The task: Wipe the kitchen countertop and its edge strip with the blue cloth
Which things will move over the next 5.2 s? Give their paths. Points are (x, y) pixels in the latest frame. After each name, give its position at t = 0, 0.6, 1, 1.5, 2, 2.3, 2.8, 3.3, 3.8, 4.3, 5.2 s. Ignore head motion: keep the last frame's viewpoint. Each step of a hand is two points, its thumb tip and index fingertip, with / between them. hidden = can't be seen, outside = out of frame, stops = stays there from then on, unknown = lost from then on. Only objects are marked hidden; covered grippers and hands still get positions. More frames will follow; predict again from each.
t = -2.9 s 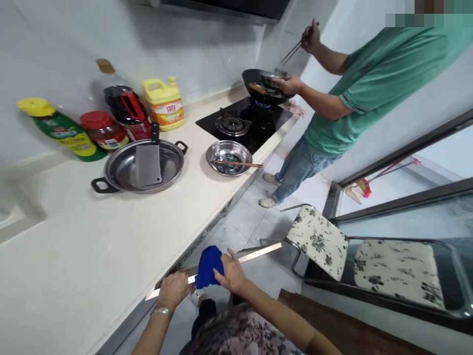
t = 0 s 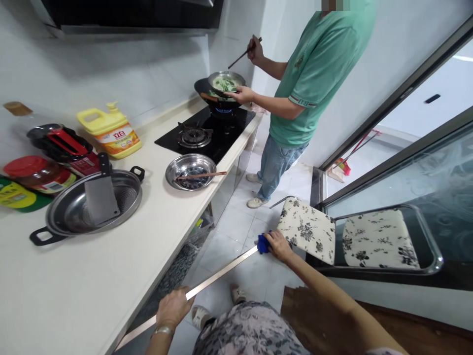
blue cloth: (262, 244) (251, 240) (248, 242) (269, 243) (251, 248) (228, 261) (253, 247) (239, 254) (249, 248) (240, 250) (226, 260)
right hand: (270, 246)/(264, 237) (248, 248)/(247, 242) (248, 245)/(247, 241) (267, 232)/(268, 232) (253, 258)/(250, 243) (234, 276)/(229, 256) (255, 260)/(252, 242) (240, 268)/(240, 247) (251, 259)/(250, 241) (244, 264)/(240, 246) (227, 281)/(226, 256)

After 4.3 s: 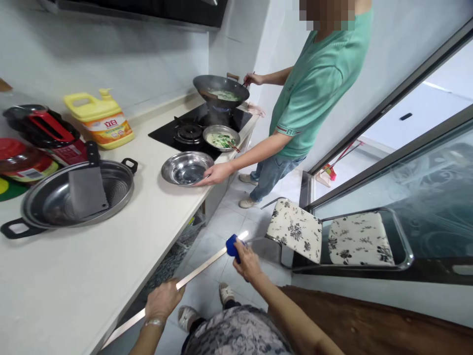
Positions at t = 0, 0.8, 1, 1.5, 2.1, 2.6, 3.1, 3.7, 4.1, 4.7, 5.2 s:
blue cloth: (234, 247) (220, 257) (212, 263) (190, 281) (243, 241) (203, 274) (160, 304) (209, 266) (173, 297) (137, 332) (166, 300)
left hand: (184, 283)/(181, 287) (183, 284)/(182, 286) (183, 284)/(182, 285) (177, 288)/(180, 287) (179, 291)/(179, 290) (148, 321)/(153, 304) (143, 324)/(152, 309) (135, 345)/(146, 316) outside outside (135, 346)/(143, 325)
right hand: (238, 261)/(234, 243) (220, 277)/(220, 252) (213, 285)/(212, 257) (198, 301)/(187, 275) (250, 251)/(243, 235) (209, 291)/(201, 264) (172, 325)/(157, 298) (214, 281)/(205, 258) (180, 318)/(171, 289) outside/(133, 324) (179, 311)/(164, 294)

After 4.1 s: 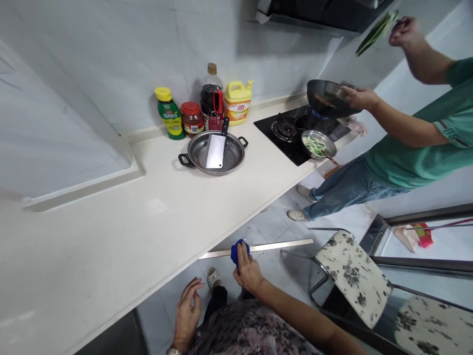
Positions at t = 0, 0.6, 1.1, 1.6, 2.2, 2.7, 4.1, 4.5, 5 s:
blue cloth: (239, 252) (212, 260) (234, 251) (270, 244) (303, 238) (303, 243) (319, 238) (288, 244) (253, 248)
left hand: (195, 293)/(202, 287) (195, 293)/(203, 290) (218, 268)/(225, 258) (239, 255)/(241, 243) (240, 252)/(240, 246) stops
right hand: (240, 271)/(239, 246) (210, 278)/(211, 253) (240, 266)/(233, 246) (276, 260)/(270, 240) (307, 253)/(302, 233) (301, 250)/(300, 237) (323, 228)/(322, 225) (291, 234)/(291, 232) (249, 242)/(251, 241)

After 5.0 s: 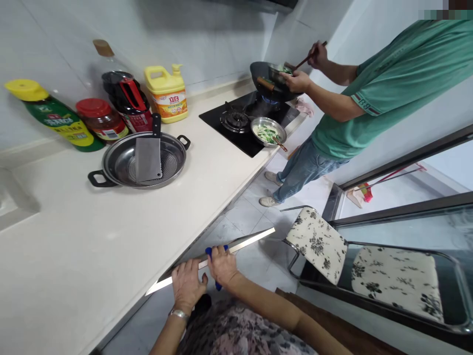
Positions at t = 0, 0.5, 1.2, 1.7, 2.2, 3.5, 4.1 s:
blue cloth: (214, 260) (232, 257) (264, 242) (219, 258) (260, 244) (190, 281) (212, 271)
cabinet door with metal edge strip: (213, 258) (215, 260) (213, 259) (213, 258) (215, 259) (219, 259) (224, 255)
left hand: (201, 273)/(200, 265) (197, 272)/(200, 264) (199, 272)/(201, 265) (200, 272)/(200, 264) (197, 272)/(200, 265) (179, 297)/(178, 273) outside/(175, 353)
right hand: (209, 256)/(213, 253) (225, 254)/(228, 246) (258, 235)/(262, 234) (214, 253)/(218, 250) (258, 240)/(258, 231) (182, 282)/(182, 272) (209, 268)/(206, 255)

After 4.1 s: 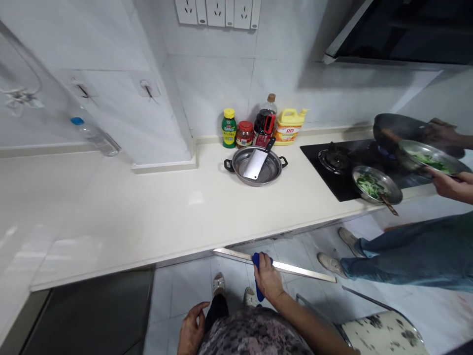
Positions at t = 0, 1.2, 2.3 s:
blue cloth: (258, 270) (211, 260) (194, 234)
cabinet door with metal edge strip: (273, 265) (268, 258) (274, 236)
left hand: (202, 311)/(208, 304) (216, 261)/(202, 254) (202, 230)/(183, 229)
right hand: (257, 266)/(258, 253) (278, 265)/(281, 267) (277, 227)/(278, 229)

